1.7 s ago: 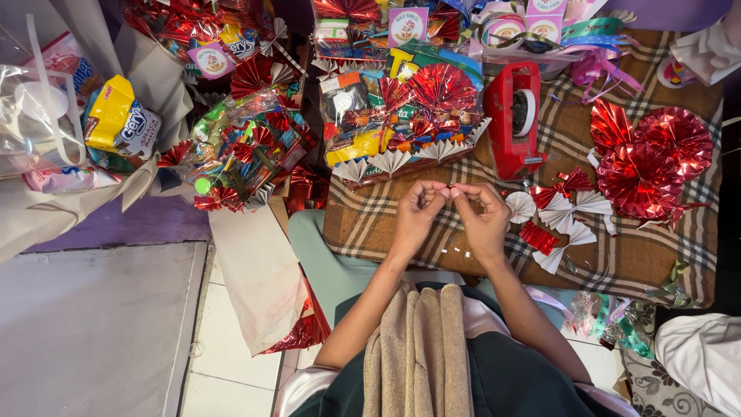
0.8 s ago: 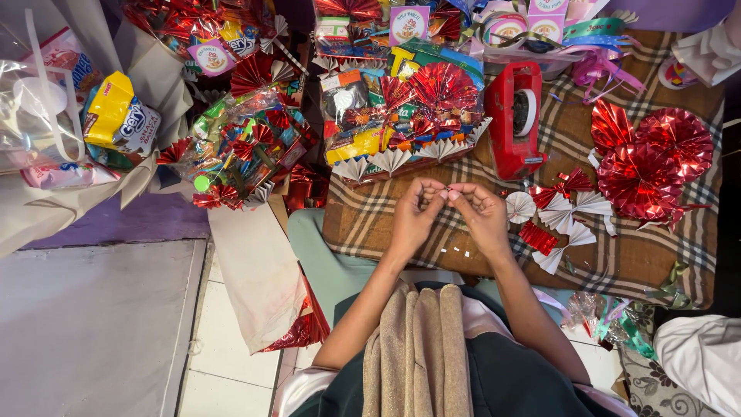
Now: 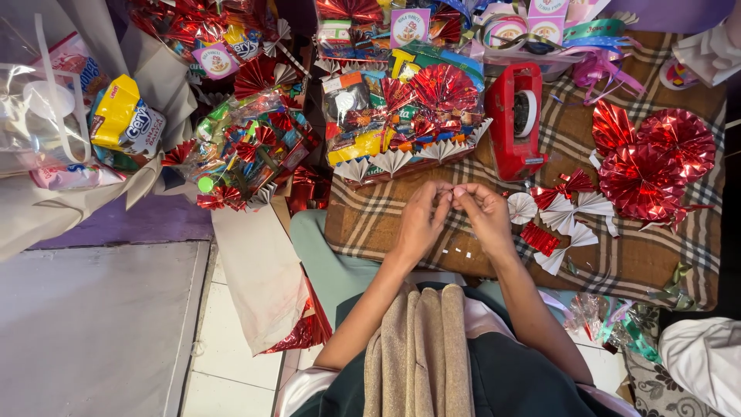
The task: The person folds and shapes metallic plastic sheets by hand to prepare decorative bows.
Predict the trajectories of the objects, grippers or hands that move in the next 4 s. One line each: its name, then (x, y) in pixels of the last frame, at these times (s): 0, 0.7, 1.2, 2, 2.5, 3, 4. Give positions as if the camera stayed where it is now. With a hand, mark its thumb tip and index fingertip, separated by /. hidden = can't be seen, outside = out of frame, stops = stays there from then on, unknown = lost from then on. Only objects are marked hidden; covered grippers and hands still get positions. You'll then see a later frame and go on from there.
right hand: (456, 190)/(453, 188) (459, 192)/(454, 188) (458, 193)/(456, 191) (458, 193)/(458, 191) (454, 195)/(454, 195) (456, 199)/(455, 198) (457, 210)/(452, 193)

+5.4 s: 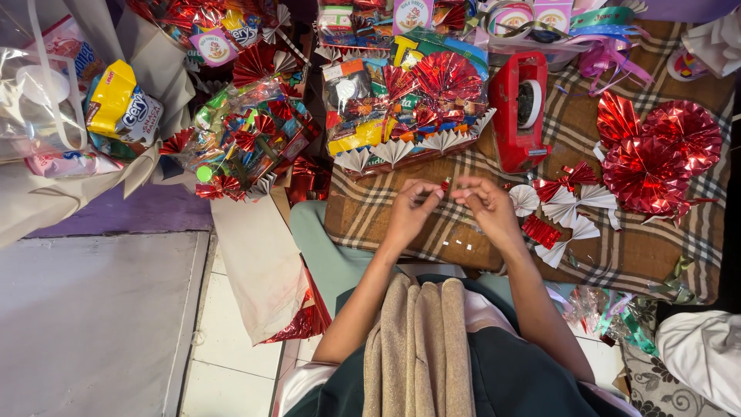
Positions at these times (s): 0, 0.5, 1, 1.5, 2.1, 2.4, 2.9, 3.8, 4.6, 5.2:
narrow red metallic ribbon strip: (445, 188) (417, 186) (393, 177) (395, 177) (399, 178) (399, 177) (401, 180) (396, 174) stops
left hand: (441, 195)/(440, 191) (415, 188)/(415, 184) (395, 182)/(395, 178) (396, 181)/(395, 178) (400, 181)/(399, 177) (397, 179)/(394, 169) (393, 179)/(394, 165) (393, 179)/(393, 166) (384, 185)/(388, 168) (386, 191)/(386, 178)
right hand: (465, 192)/(457, 180) (419, 195)/(420, 180) (396, 183)/(397, 174) (397, 179)/(400, 171) (399, 176)/(401, 170) (399, 175)/(401, 170) (401, 171)/(400, 167) (398, 172)/(399, 166) (400, 173)/(402, 167) (408, 179)/(409, 169)

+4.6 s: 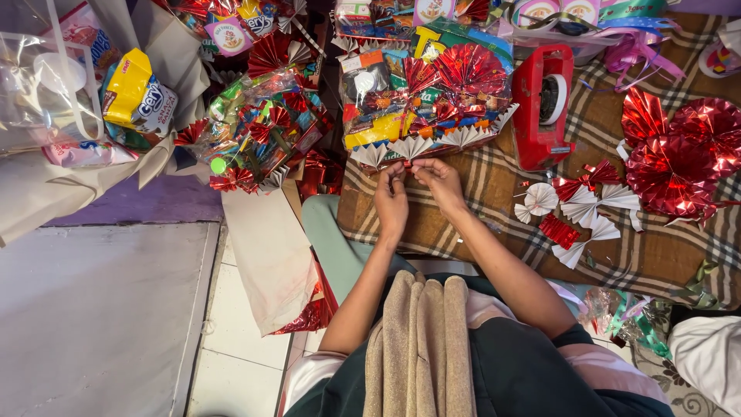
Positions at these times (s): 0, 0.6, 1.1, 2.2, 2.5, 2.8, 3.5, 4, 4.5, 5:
narrow red metallic ribbon strip: (409, 168) (408, 172) (408, 168) (409, 167) (410, 170) (410, 171) (431, 192) (447, 178) (437, 177) (447, 187)
left hand: (396, 182)/(401, 165) (398, 188)/(398, 174) (403, 177)/(404, 163) (407, 174)/(406, 160) (406, 176)/(405, 162) (405, 181)/(404, 167) (416, 201)/(418, 192) (441, 203)/(445, 183) (443, 190)/(447, 184) (446, 188)/(446, 186)
right hand: (413, 169)/(415, 163) (420, 175)/(421, 166) (411, 170)/(412, 163) (414, 163)/(414, 162) (414, 165)/(414, 163) (415, 168)/(416, 164) (444, 214)/(436, 194) (445, 199)/(443, 188) (454, 185)/(448, 177) (451, 185)/(450, 177)

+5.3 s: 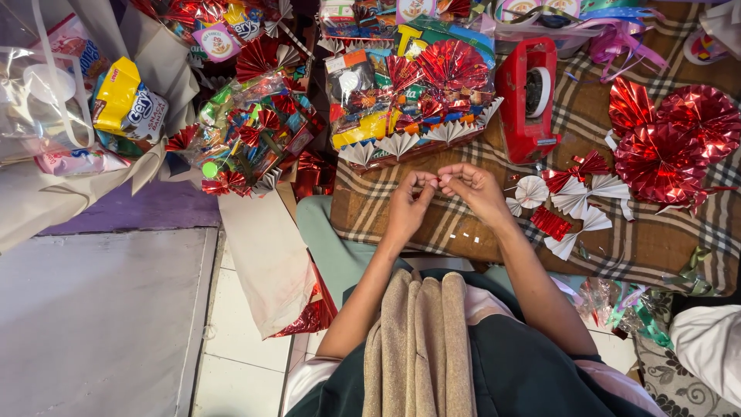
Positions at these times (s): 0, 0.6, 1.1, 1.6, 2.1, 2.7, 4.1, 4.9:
narrow red metallic ribbon strip: (438, 182) (434, 185) (428, 194) (416, 187) (410, 183) (404, 173) stops
left hand: (436, 185)/(437, 180) (434, 185)/(434, 172) (427, 190)/(429, 188) (415, 181)/(418, 181) (405, 180)/(408, 177) (399, 176)/(401, 161) stops
right hand: (443, 179)/(441, 173) (440, 185)/(440, 178) (431, 186)/(433, 185) (425, 181)/(422, 166) (414, 181)/(414, 176) (408, 167)/(407, 167) stops

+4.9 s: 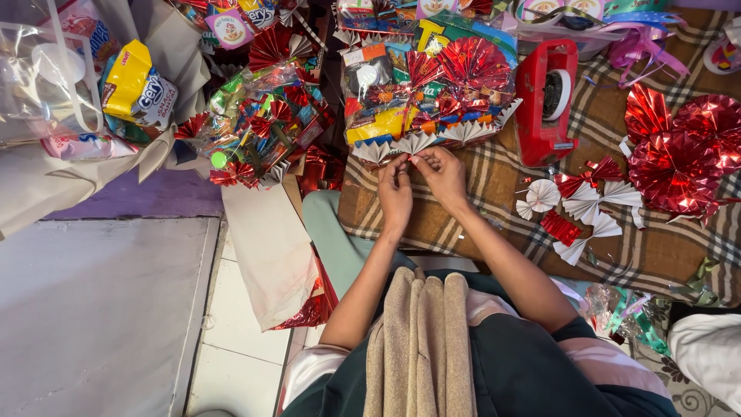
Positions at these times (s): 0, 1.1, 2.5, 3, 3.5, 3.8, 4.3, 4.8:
left hand: (405, 175)/(408, 156) (519, 181)/(531, 150) (523, 173)/(552, 142) (532, 174)/(539, 143) (447, 194)/(445, 192) (422, 186)/(421, 186) (409, 178)/(406, 177) (405, 170)/(403, 169)
right hand: (414, 161)/(417, 158) (563, 137)/(560, 138) (551, 155)/(553, 154) (539, 174)/(536, 173) (453, 201)/(448, 193) (425, 193)/(426, 188) (421, 179)/(421, 162) (424, 165)/(422, 160)

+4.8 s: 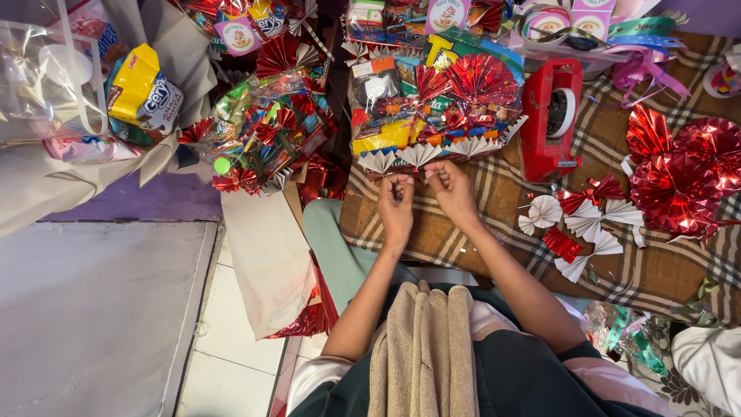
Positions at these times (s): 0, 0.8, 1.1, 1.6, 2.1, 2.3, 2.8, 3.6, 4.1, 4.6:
narrow red metallic ribbon strip: (421, 177) (422, 186) (421, 191) (420, 203) (440, 213) (441, 214) (440, 213) (440, 214) (423, 193) (416, 185)
left hand: (411, 179)/(408, 178) (412, 181)/(406, 179) (413, 184)/(410, 180) (407, 192)/(406, 188) (415, 190)/(414, 185) (422, 193)/(420, 187) (437, 186)/(433, 182) (437, 191)/(437, 188) (416, 175)/(414, 171) (409, 169)/(407, 168)
right hand: (429, 175)/(427, 170) (430, 184)/(424, 171) (428, 184)/(425, 171) (421, 220)/(420, 213) (442, 211)/(445, 205) (455, 200)/(451, 196) (448, 186)/(449, 181) (446, 191)/(446, 188) (428, 174)/(430, 171) (420, 170)/(422, 167)

